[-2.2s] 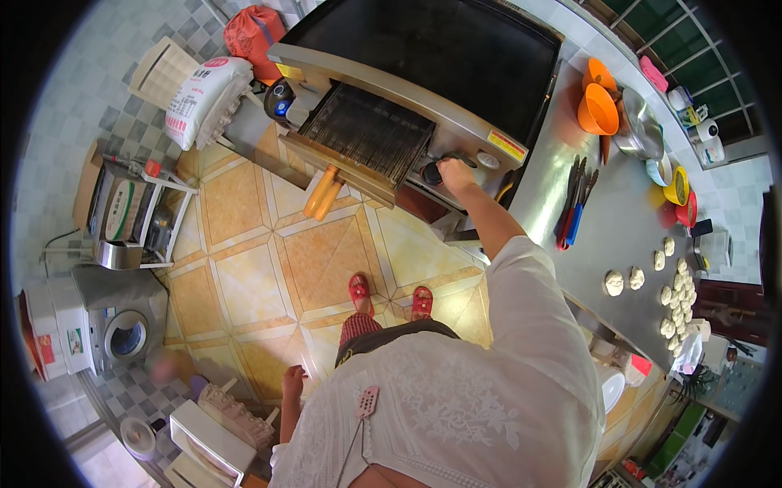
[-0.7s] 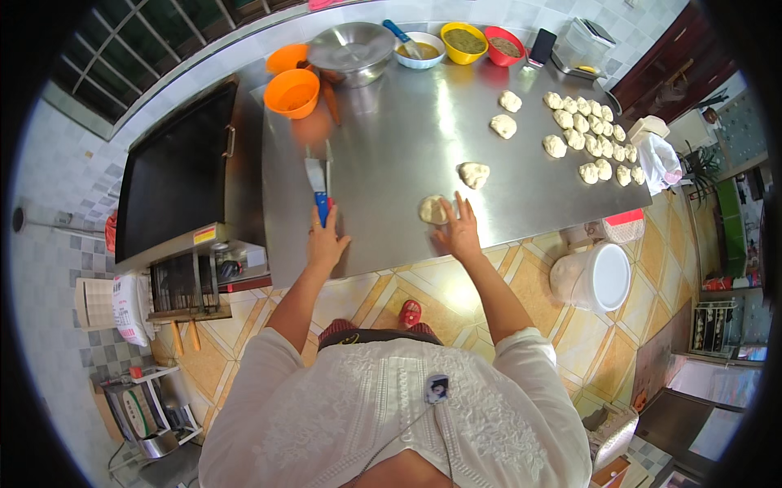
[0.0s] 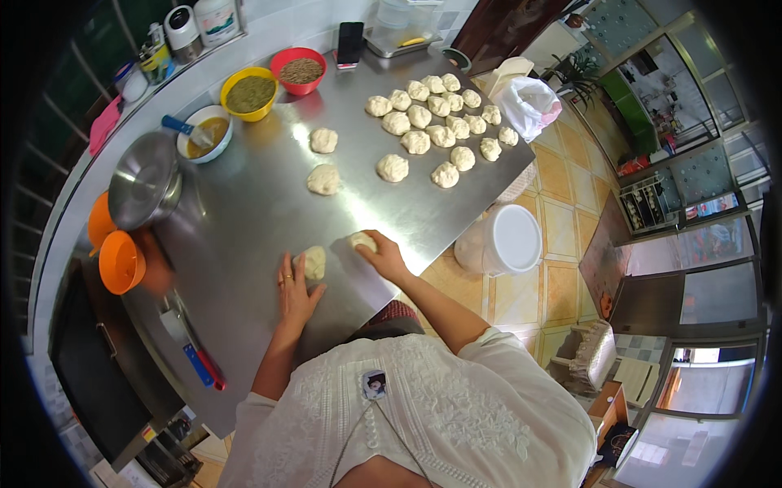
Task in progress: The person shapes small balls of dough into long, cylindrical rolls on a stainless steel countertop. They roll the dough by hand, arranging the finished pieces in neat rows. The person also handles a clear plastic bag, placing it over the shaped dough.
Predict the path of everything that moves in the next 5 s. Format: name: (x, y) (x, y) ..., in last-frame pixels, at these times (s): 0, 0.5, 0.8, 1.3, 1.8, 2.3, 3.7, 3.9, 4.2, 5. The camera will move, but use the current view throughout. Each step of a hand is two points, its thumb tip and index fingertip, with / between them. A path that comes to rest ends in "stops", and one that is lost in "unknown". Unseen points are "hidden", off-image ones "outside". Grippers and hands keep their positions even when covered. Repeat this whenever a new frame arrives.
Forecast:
small dough ball: (313, 262) (326, 233) (352, 215) (354, 215) (365, 232) (365, 232) hidden (255, 310) stops
small dough ball: (363, 243) (371, 218) (381, 217) (395, 209) (294, 262) stops
small dough ball: (323, 179) (323, 179) (323, 179) (323, 179) (323, 179) (323, 179) (323, 179) (323, 179) (243, 259) (232, 277)
small dough ball: (324, 140) (324, 140) (324, 140) (324, 140) (320, 144) (319, 184) (303, 195) (281, 202) (264, 229) (264, 229)
left hand: (318, 285)/(302, 255) (327, 238)/(317, 229) (358, 227)/(350, 212) (357, 218)/(351, 213) (330, 153)/(318, 135) (314, 189)/(295, 180) (275, 294)/(254, 271) (264, 312)/(239, 299) (258, 268)/(225, 251) (229, 309)/(213, 302)
right hand: (357, 247)/(362, 234) (373, 232)/(367, 212) (395, 232)/(379, 211) (400, 216)/(391, 204) (366, 127)/(355, 109) (396, 109)/(395, 101) (307, 215)/(297, 188) (287, 212)/(278, 201) (212, 213)/(189, 199) (116, 257)/(120, 254)

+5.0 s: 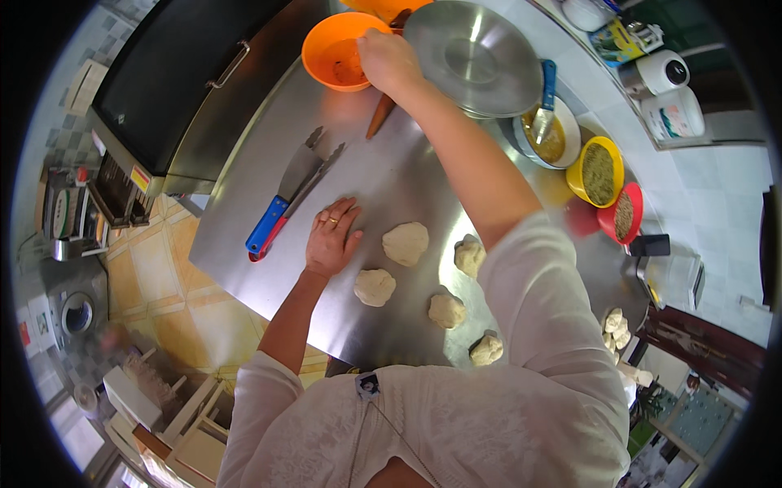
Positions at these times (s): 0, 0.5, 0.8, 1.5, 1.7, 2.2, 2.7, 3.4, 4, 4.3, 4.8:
pale dough piece: (486, 350) (486, 350) (486, 350) (486, 350) (486, 350) (486, 350) (486, 350) (482, 335) (493, 334) (480, 335) (494, 342)
left hand: (358, 234)/(358, 210) (348, 230)/(349, 206) (337, 222)/(341, 198) (332, 219)/(325, 191) (328, 218)/(322, 189) (338, 226)/(340, 196) (346, 209)/(344, 184) (471, 325)/(480, 309) (489, 323)/(485, 306) (469, 349)/(461, 336) (458, 345)/(466, 344)
right hand: (362, 46)/(366, 49) (499, 211)/(527, 189) (447, 201)/(468, 166) (543, 230)/(574, 224) (609, 263)/(620, 276) (508, 195)/(543, 188) (509, 311)/(523, 289) (494, 311)/(497, 313) (499, 292)/(498, 287) (488, 317)/(489, 317) (478, 327)/(483, 324)

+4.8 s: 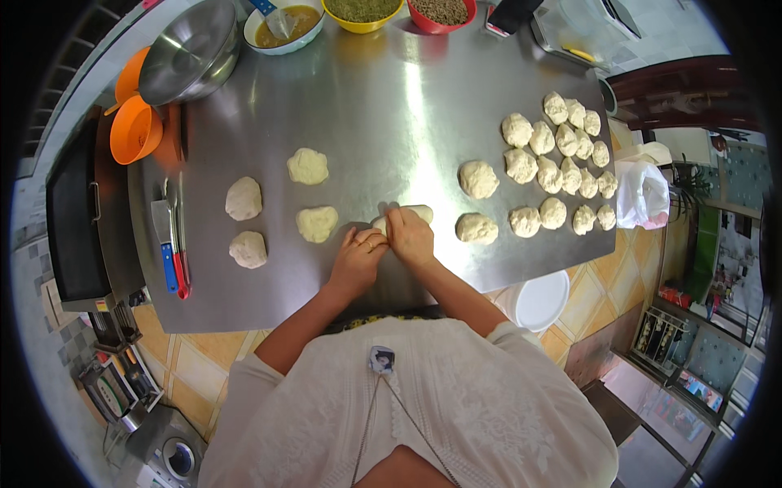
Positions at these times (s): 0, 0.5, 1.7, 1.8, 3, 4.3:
pale dough piece: (402, 220) (398, 201) (399, 195) (400, 195) (400, 198) (407, 172)
left hand: (376, 246)/(385, 240) (412, 221)/(406, 187) (171, 120)/(146, 129) (171, 121)/(148, 129) (476, 99)/(464, 64) (406, 147)/(393, 115)
right hand: (387, 217)/(389, 211) (391, 212)/(396, 184) (414, 198)/(416, 166) (414, 198)/(416, 166) (391, 209)/(395, 180) (410, 156)/(418, 135)

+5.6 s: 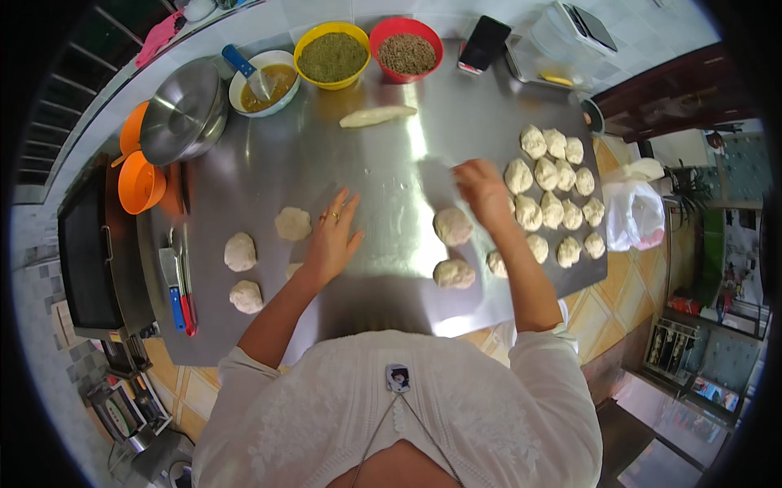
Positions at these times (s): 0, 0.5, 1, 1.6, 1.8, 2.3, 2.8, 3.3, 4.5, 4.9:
pale dough piece: hidden (394, 284) (395, 289) (390, 281) (389, 287) (376, 298) (386, 291) (380, 278) (387, 226) (377, 252)
left hand: (359, 233)/(355, 197) (359, 287)/(361, 259) (429, 255)/(444, 232) (385, 298)/(392, 271) (388, 305)/(381, 271) (392, 308)/(382, 300) (365, 300)/(369, 295) (394, 287)/(385, 255) (381, 203)/(369, 176) (360, 259)/(372, 239)
right hand: (460, 195)/(454, 181) (417, 270)/(419, 254) (442, 298)/(445, 283) (451, 276)/(455, 261) (403, 273)/(405, 266) (372, 273)/(377, 271) (378, 277)/(380, 271) (380, 281)/(386, 252) (393, 214)/(408, 190) (396, 257)/(389, 237)

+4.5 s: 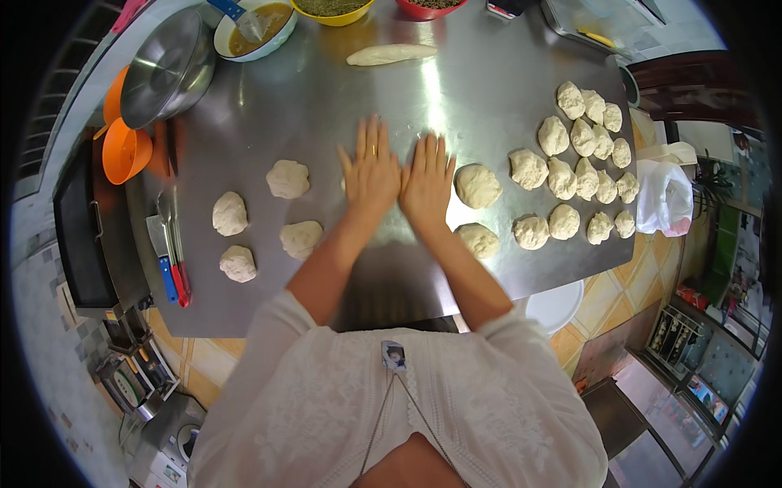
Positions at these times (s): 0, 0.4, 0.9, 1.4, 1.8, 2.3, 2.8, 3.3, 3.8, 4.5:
pale dough piece: (398, 181) (386, 212) (477, 48) stops
pale dough piece: (477, 185) (477, 185) (477, 185) (450, 214) (405, 233) (394, 232) (403, 212) (410, 165) (397, 81) (405, 77)
pale dough piece: (477, 240) (477, 240) (477, 240) (477, 240) (477, 240) (477, 240) (477, 240) (477, 240) (477, 240) (434, 285)
left hand: (392, 154)/(379, 122) (366, 217)/(380, 195) (460, 56)/(471, 41) (448, 234)/(447, 210) (400, 234)/(390, 219) (386, 236)/(385, 227) (408, 219)/(403, 186) (403, 164)/(398, 132) (378, 96)/(392, 75) (431, 291)/(428, 274)
right hand: (406, 166)/(424, 140) (408, 217)/(400, 194) (501, 52)/(490, 39) (461, 200)/(468, 207) (396, 197)/(404, 198) (387, 195)/(394, 196) (396, 207)/(406, 179) (418, 158)/(439, 129) (426, 86)/(416, 76) (446, 261)/(448, 262)

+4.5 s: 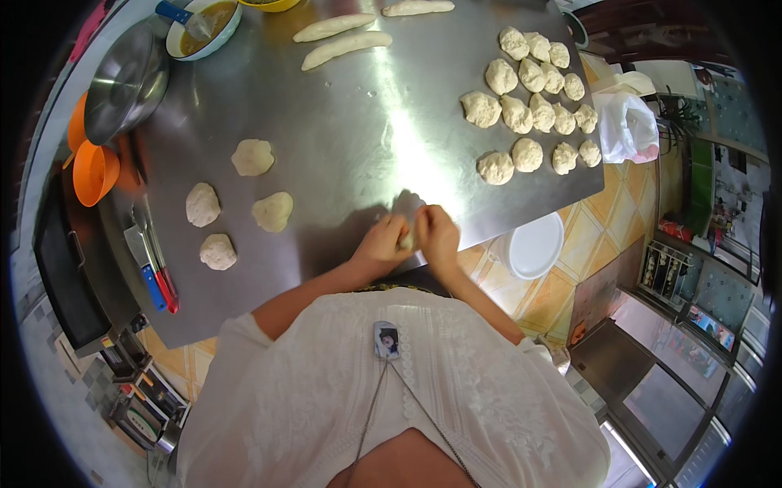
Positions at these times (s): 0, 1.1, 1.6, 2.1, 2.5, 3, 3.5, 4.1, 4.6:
pale dough piece: (408, 235) (395, 199) (394, 173) (401, 161) (425, 24) (431, 26) stops
pale dough piece: (481, 109) (481, 109) (481, 109) (481, 109) (481, 109) (436, 149) (394, 190) (381, 201) (398, 198)
left hand: (408, 245)/(401, 228) (368, 203)/(369, 195) (394, 170)/(379, 137) (375, 170)/(387, 152) (410, 39)/(414, 23) (379, 202)/(380, 178) (396, 198)/(380, 181) (373, 202)/(376, 193) (404, 213)/(401, 180)
right hand: (417, 212)/(418, 213) (374, 189)/(375, 183) (396, 164)/(405, 136) (419, 173)/(410, 150) (440, 35)/(437, 18) (418, 194)/(404, 183) (382, 148)/(390, 147) (383, 174)/(387, 170) (386, 204)/(392, 173)

